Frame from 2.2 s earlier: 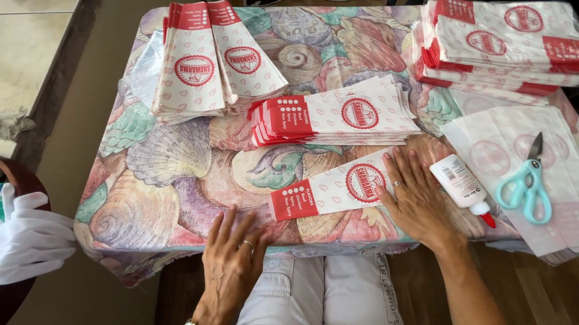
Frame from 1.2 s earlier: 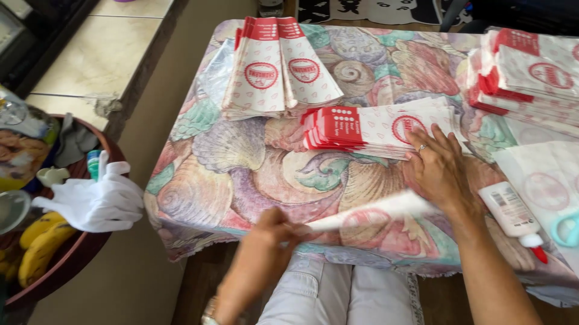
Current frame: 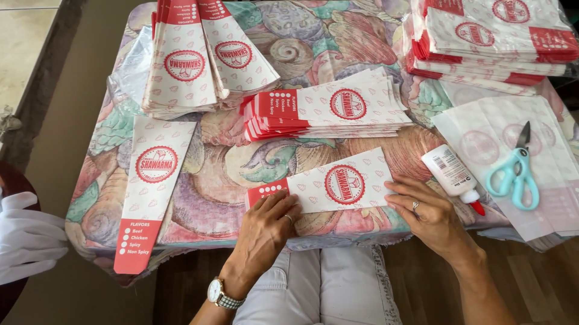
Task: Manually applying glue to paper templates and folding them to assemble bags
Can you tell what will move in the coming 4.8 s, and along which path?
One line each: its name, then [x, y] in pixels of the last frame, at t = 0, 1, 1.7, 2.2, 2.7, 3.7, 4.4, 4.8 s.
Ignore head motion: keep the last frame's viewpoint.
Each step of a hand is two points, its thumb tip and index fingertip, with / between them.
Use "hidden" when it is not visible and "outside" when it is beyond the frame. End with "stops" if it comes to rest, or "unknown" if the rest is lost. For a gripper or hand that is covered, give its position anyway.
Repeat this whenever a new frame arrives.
white glue bottle with red tip: [451, 174] [510, 192] [484, 196] [447, 195] [349, 204] [433, 186] [431, 191] [431, 191]
left hand: [296, 212]/[298, 207] [292, 201]/[285, 200] [294, 205]/[288, 204] [285, 183]/[280, 180] [284, 174]/[278, 176] [302, 219]/[305, 201] [286, 236]/[240, 198] [313, 239]/[316, 209]
right hand: [392, 205]/[386, 198] [508, 199]/[538, 186] [485, 199]/[505, 183] [443, 200]/[465, 191] [357, 208]/[376, 192] [448, 177]/[469, 160] [367, 229]/[381, 190] [385, 194]/[396, 180]

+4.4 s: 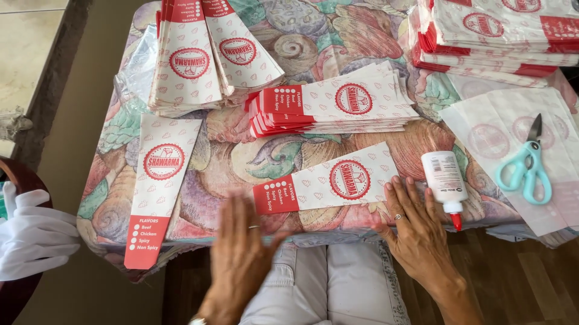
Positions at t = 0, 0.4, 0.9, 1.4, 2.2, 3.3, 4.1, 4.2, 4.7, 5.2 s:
white glue bottle with red tip: [444, 181] [444, 181] [444, 181] [444, 181] [475, 179] [303, 201] [445, 176] stops
red and white shawarma paper bag: [327, 184] [322, 191] [149, 186] [160, 197] stops
red and white shawarma paper bag: [332, 101] [332, 101] [328, 152] [325, 188] [327, 181] [321, 170] [323, 183] stops
left hand: [292, 233]/[245, 195] [320, 236]/[322, 205] [130, 200]/[109, 192] [299, 214]/[310, 201] [299, 188]/[292, 190] [291, 174]/[290, 175] [297, 212]/[301, 210] [298, 213]/[302, 207] [295, 218]/[308, 203] [264, 229]/[246, 206]
right hand: [373, 225]/[388, 185] [392, 190]/[403, 175] [360, 168]/[355, 160] [381, 211]/[374, 205] [460, 188]/[496, 161] [308, 210]/[324, 190] [458, 172]/[476, 157] [442, 177]/[435, 173] [355, 195]/[344, 180] [355, 187]/[360, 148]

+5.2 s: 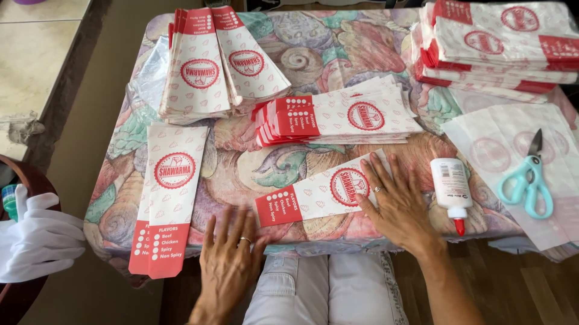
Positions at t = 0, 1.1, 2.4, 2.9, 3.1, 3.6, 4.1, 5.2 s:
red and white shawarma paper bag: [326, 192] [331, 233] [168, 194] stops
red and white shawarma paper bag: [343, 116] [355, 132] [343, 196] [343, 196] [343, 197] [343, 196] [341, 195] [336, 198]
left hand: [269, 237]/[252, 213] [276, 261]/[297, 233] [306, 220]/[314, 214] [306, 222]/[314, 214] [310, 225]/[319, 213] [311, 223]/[323, 217] [319, 212]/[318, 193] [278, 219]/[273, 194]
right hand: [358, 197]/[364, 159] [375, 152]/[371, 142] [404, 217]/[399, 212] [405, 216]/[400, 212] [407, 215]/[400, 213] [358, 211]/[357, 203] [351, 213]/[345, 182] [348, 216]/[365, 163]

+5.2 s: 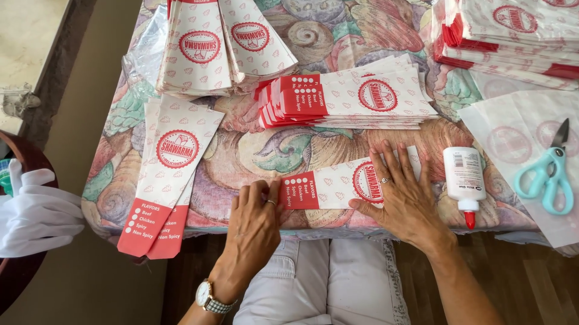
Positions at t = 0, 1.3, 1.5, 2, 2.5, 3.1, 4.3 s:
white glue bottle with red tip: [465, 179] [535, 181] [537, 196] [514, 203] [486, 200] [367, 198] [485, 186]
red and white shawarma paper bag: [342, 185] [349, 184] [349, 185] [355, 180] [348, 184] [348, 176] [348, 185]
left hand: [281, 204]/[276, 178] [293, 205]/[305, 201] [295, 205]/[305, 203] [302, 193]/[295, 194] [301, 191]/[293, 190] [293, 180]/[289, 181] [303, 211]/[304, 209]
right hand: [354, 204]/[375, 149] [520, 201]/[544, 177] [536, 203]/[559, 182] [507, 208]/[543, 197] [479, 204]/[512, 197] [361, 206]/[384, 195] [412, 207]/[407, 204]

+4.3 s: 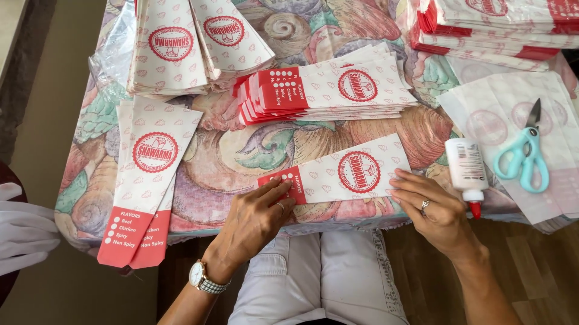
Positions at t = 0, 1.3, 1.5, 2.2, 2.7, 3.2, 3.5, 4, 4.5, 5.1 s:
red and white shawarma paper bag: [333, 177] [332, 178] [333, 177] [327, 209] [163, 172] [163, 180] stops
red and white shawarma paper bag: [332, 88] [332, 88] [332, 88] [344, 100] [325, 179] stops
left hand: [290, 206]/[290, 205] [301, 196]/[288, 194] [326, 194]/[315, 156] [276, 220]/[295, 194] [154, 184]/[158, 155] [284, 204]/[289, 193] [282, 202]/[289, 195] [306, 196]/[293, 202] [318, 185]/[327, 148] [257, 200]/[230, 167]
right hand: [397, 195]/[392, 193] [366, 201]/[369, 145] [365, 200]/[369, 145] [369, 117]/[355, 108] [364, 200]/[361, 189] [390, 198]/[383, 194] [392, 197]/[383, 194] [373, 196]/[371, 172] [374, 201]/[374, 142] [374, 200]/[376, 140]

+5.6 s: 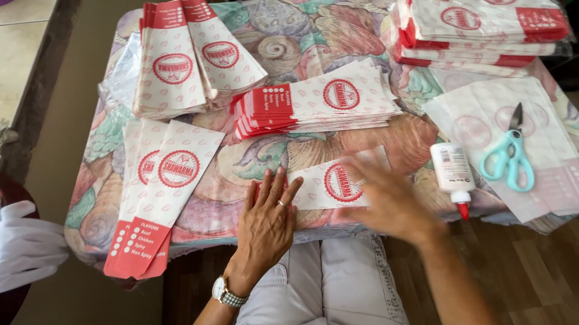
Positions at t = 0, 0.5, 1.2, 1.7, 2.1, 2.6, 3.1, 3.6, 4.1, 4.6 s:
white glue bottle with red tip: [453, 172] [451, 172] [452, 172] [487, 162] [467, 171] [419, 181] [310, 196] [427, 157] [443, 166] [443, 166]
left hand: [292, 206]/[300, 177] [297, 209]/[297, 193] [295, 207]/[289, 200] [292, 202]/[276, 209] [285, 191]/[275, 193] [280, 181]/[271, 181] [276, 177]/[274, 175] [283, 202]/[271, 210] [277, 208]/[283, 213] [280, 209]/[284, 212]
right hand: [336, 217]/[342, 162] [455, 171]/[486, 161] [452, 179]/[459, 164] [488, 172]/[516, 155] [468, 180]/[500, 165] [419, 187]/[443, 173] [313, 204]/[328, 188] [434, 153]/[455, 149] [378, 192]/[372, 187] [376, 188]/[371, 187]

